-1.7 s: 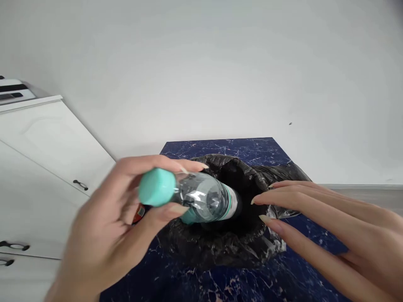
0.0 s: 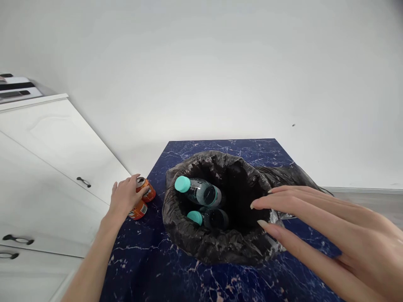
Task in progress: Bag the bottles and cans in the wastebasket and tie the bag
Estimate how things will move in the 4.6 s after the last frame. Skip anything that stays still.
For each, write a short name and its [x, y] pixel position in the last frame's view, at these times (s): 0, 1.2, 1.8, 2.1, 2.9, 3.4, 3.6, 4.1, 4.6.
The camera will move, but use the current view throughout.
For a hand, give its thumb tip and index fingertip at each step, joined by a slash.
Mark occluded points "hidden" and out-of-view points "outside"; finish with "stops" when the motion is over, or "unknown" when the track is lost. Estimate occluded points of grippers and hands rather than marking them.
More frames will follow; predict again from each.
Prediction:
orange soda can: [146, 190] [226, 200] stops
orange soda can: [138, 210] [138, 210] [135, 205] [130, 167] [214, 163] [216, 175] [217, 191] [210, 187] [210, 187]
right hand: [273, 235]/[255, 208] [276, 230]/[258, 203] [269, 233]/[254, 206] [272, 238]/[253, 207] [278, 231]/[260, 204] [276, 233]/[259, 204] [275, 234]/[258, 205] [275, 185]/[265, 174] unknown

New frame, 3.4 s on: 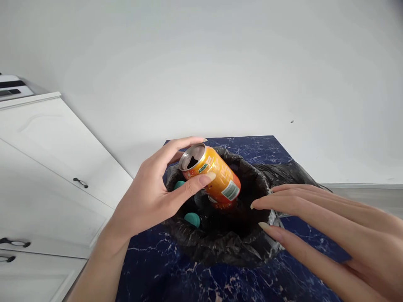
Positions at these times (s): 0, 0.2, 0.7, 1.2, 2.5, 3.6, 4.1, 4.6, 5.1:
orange soda can: [212, 175] [213, 192] [206, 188] [206, 188] [206, 188] [206, 188] hidden hidden hidden
black trash bag with bottles and cans: [222, 213] [222, 213] [222, 213] [222, 208] [223, 210] [231, 198] [225, 191] [220, 192] [224, 190]
left hand: [210, 174]/[206, 143] [215, 177]/[217, 155] [161, 155]/[171, 159] [157, 181]/[182, 190] [159, 178]/[163, 177] unknown
right hand: [276, 236]/[258, 205] [274, 236]/[257, 206] [274, 185]/[264, 173] unknown

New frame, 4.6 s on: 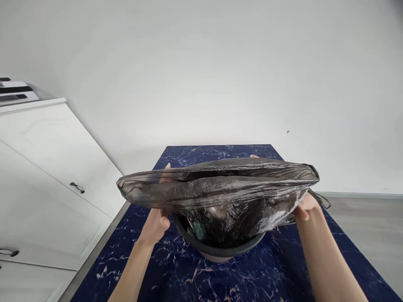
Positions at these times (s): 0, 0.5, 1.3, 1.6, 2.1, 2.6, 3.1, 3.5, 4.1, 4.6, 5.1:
black trash bag with bottles and cans: [222, 198] [227, 196] [217, 207] [207, 215] [194, 226] [198, 221] [203, 215] [206, 215] [207, 211] [196, 216] [196, 215]
left hand: [169, 212]/[173, 170] [171, 152]/[187, 144] [194, 175]/[191, 187] [186, 182]/[189, 190] [178, 179]/[182, 189] [193, 199]/[188, 173] [200, 190]/[192, 195] [195, 189]/[204, 195] [197, 185]/[202, 171] [191, 164]/[205, 170] [191, 167]/[189, 173]
right hand: [304, 214]/[254, 160] [303, 146]/[278, 144] [274, 159]/[256, 176] [247, 165]/[223, 184] [170, 225]/[174, 186] unknown

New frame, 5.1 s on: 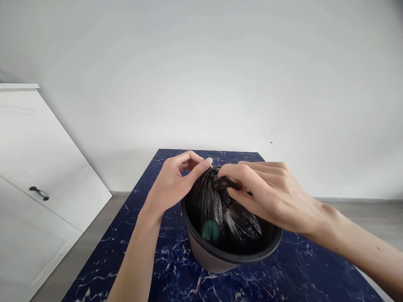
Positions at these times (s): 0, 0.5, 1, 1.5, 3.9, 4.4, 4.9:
black trash bag with bottles and cans: [225, 211] [226, 213] [226, 213] [227, 217] hidden hidden [362, 233]
brown wastebasket with dark rim: [228, 231] [228, 231] [228, 231] [228, 231] [228, 228] [227, 220] [222, 208]
left hand: [212, 164]/[208, 172] [203, 163]/[197, 174] [206, 163]/[199, 175] [206, 166]/[199, 171] [199, 173]/[204, 162] [197, 178]/[203, 164] [199, 171]/[199, 157]
right hand: [233, 181]/[224, 180] [258, 212]/[249, 210] [251, 211]/[252, 204] [221, 191]/[222, 195] unknown

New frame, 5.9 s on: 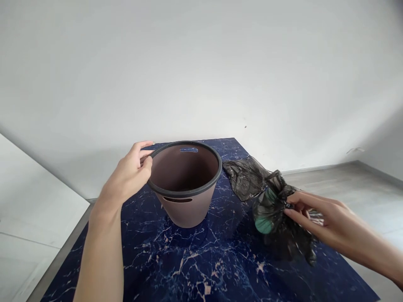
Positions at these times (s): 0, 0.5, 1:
black trash bag with bottles and cans: [285, 221] [289, 229] [295, 240]
right hand: [284, 211]/[284, 209] [264, 229]/[261, 226] [264, 180]/[270, 182]

